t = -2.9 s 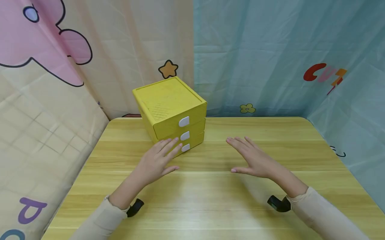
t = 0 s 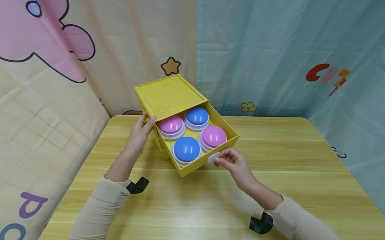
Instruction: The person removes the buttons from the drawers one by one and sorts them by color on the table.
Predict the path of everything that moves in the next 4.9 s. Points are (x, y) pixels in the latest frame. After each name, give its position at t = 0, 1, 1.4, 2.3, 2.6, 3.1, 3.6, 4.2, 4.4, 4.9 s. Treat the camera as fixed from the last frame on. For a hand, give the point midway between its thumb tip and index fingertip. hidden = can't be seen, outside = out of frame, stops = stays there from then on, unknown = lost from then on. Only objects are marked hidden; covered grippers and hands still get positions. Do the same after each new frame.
pink button with white base: (214, 137) (214, 137) (212, 137) (215, 124) (237, 115) (263, 133) (263, 154) (263, 159) stops
right hand: (215, 158) (214, 132) (206, 137) (210, 124) (233, 115) (259, 133) (262, 152) (261, 155) (262, 149) (250, 121)

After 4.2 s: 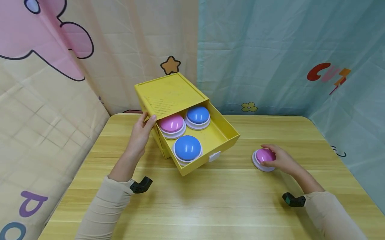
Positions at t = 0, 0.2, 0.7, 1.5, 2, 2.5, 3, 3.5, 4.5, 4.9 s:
blue button with white base: (187, 149) (187, 149) (187, 149) (187, 149) (187, 149) (192, 139) (222, 120) (263, 138) (277, 193) (273, 200)
right hand: (261, 155) (263, 148) (251, 120) (189, 140) (183, 150) (189, 139) (221, 120) (262, 138) (275, 193) (272, 200)

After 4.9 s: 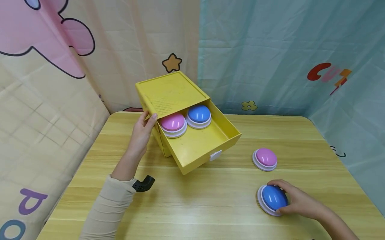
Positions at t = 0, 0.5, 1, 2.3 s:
right hand: (271, 200) (271, 181) (260, 138) (193, 117)

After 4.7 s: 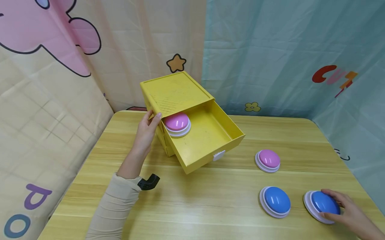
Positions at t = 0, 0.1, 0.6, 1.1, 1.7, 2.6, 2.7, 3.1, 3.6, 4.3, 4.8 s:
pink button with white base: (177, 123) (177, 123) (177, 123) (177, 123) (177, 123) (177, 124) (180, 130) (186, 134) (215, 115) (283, 131) (304, 156)
right hand: (319, 200) (318, 200) (322, 181) (282, 139) (214, 118) (178, 126) (177, 128) (182, 133) (214, 114) (284, 130) (305, 155)

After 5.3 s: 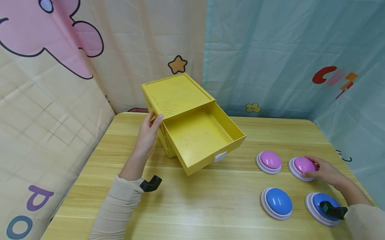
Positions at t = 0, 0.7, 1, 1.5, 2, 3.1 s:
yellow plastic drawer with white handle: (203, 137) (203, 137) (203, 137) (203, 137) (203, 137) (191, 121)
right hand: (303, 167) (288, 151) (264, 151) (233, 156) (224, 156) (200, 123)

